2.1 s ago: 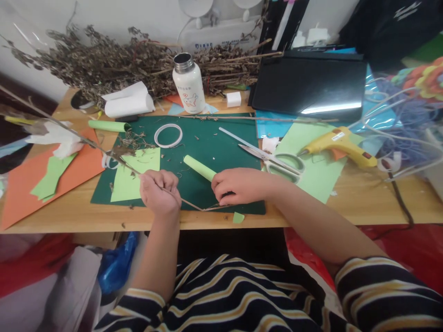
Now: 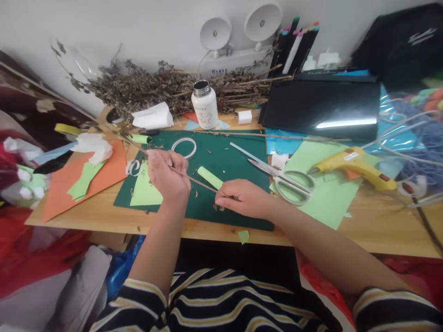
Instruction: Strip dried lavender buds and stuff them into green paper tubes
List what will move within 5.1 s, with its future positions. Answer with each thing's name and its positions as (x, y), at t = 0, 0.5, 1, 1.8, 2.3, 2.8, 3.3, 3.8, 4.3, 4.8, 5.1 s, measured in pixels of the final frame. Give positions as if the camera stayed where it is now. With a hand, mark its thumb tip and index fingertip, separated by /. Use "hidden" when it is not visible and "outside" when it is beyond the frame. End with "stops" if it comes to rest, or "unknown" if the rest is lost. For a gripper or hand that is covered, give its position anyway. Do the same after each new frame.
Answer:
long dried lavender stem: (121, 136) (139, 138) (140, 152) (149, 151) (149, 149) (148, 149) (109, 131) (189, 3) outside (10, 191) (36, 172)
left hand: (142, 149)/(169, 166) (221, 152)/(226, 153) (245, 161)/(247, 163) (240, 165)/(239, 161) (243, 165)/(241, 168) (218, 147)/(214, 137) (216, 118)/(215, 129) (223, 107)/(212, 123) (143, 117)/(148, 135) (122, 200)/(134, 206) (154, 187)/(163, 195)
right hand: (215, 203)/(217, 209) (243, 161)/(230, 167) (246, 160)/(238, 172) (240, 161)/(235, 157) (241, 158)/(248, 155) (258, 145)/(255, 142) (269, 136)/(259, 136) (233, 179)/(222, 186) (234, 181)/(225, 185) unknown

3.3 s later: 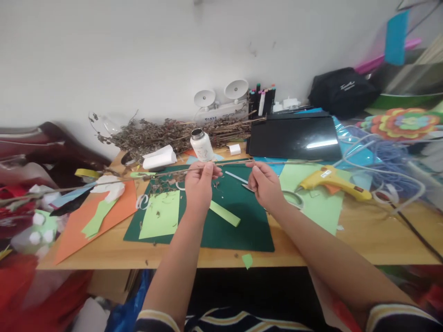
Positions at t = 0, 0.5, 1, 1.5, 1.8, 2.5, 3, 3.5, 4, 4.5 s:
long dried lavender stem: (135, 176) (187, 103) (83, 136) (64, 227) (82, 211) (145, 162) (151, 161) (136, 176) (165, 134) (138, 175)
left hand: (208, 159)/(210, 166) (214, 151)/(207, 162) (159, 164)/(161, 176) (140, 229)/(148, 235) (164, 216)/(172, 222) (214, 185)/(215, 182) (210, 185)/(213, 181) (210, 183)/(212, 188) (218, 188)/(218, 179) (194, 177)/(200, 178)
right hand: (252, 166)/(246, 166) (229, 204)/(221, 210) (231, 205)/(224, 209) unknown

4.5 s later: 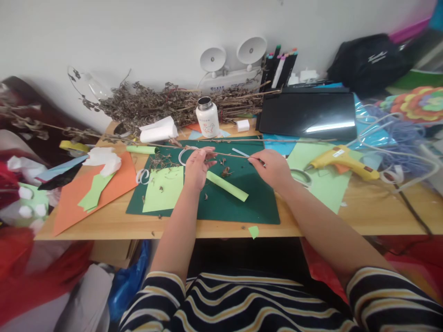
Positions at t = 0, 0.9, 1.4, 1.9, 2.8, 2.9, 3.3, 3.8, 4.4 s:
long dried lavender stem: (138, 144) (169, 126) (152, 142) (153, 149) (160, 140) (157, 144) (156, 147) (149, 133) (157, 153)
left hand: (203, 149)/(208, 151) (216, 158)/(220, 160) (192, 145)/(192, 149) (193, 145)/(195, 153) (195, 147)/(191, 144) (187, 145)/(187, 147) (219, 157)/(219, 158) (195, 155)/(194, 153) (170, 151)/(186, 155)
right hand: (250, 159)/(249, 161) (255, 154)/(253, 159) (251, 160)/(253, 164) (254, 156)/(257, 161) (257, 154)/(261, 158) (255, 158)/(258, 160) (245, 167)/(240, 161) (258, 159)/(252, 158) (266, 164)/(261, 159)

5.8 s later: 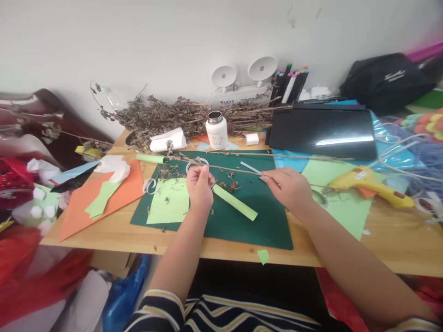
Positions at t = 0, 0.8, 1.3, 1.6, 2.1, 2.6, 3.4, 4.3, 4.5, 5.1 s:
long dried lavender stem: (173, 158) (171, 142) (165, 158) (170, 160) (174, 155) (180, 158) (179, 164) (196, 147) (208, 155) (196, 165)
left hand: (208, 165)/(205, 173) (231, 178)/(229, 185) (187, 158)/(190, 167) (197, 162)/(194, 169) (194, 162)/(198, 165) (200, 167)/(201, 163) (193, 166)/(200, 174) (229, 180)/(226, 182) (207, 165)/(206, 170) (175, 161)/(171, 163)
right hand: (264, 176)/(261, 176) (270, 173)/(265, 173) (267, 175)/(264, 175) (268, 174)/(267, 174) (267, 174)/(266, 176) (268, 177)/(264, 179) (270, 182)/(275, 186) (272, 175)/(279, 186) (271, 175)/(277, 184) (264, 180)/(266, 183)

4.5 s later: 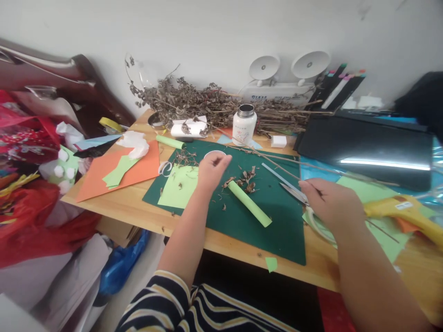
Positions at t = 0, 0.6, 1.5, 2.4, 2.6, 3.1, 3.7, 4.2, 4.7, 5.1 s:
long dried lavender stem: (232, 148) (220, 155) (238, 148) (253, 147) (256, 153) (252, 134) (229, 165) (237, 157) (259, 170) (253, 164)
left hand: (231, 157)/(228, 162) (201, 146)/(196, 148) (237, 165)/(235, 166) (238, 175)/(231, 174) (236, 175)/(238, 175) (238, 167)/(231, 167) (205, 145)/(212, 148) (215, 146)/(214, 153) (255, 169)/(248, 169) (245, 163)/(240, 160)
right hand: (301, 181)/(302, 193) (290, 185)/(289, 189) (301, 181)/(296, 186) (323, 182)/(319, 182) (322, 182)/(318, 181) (322, 178)/(318, 180) (292, 184)/(291, 187) (303, 181)/(298, 180) (298, 181)/(295, 181) (303, 181)/(298, 181)

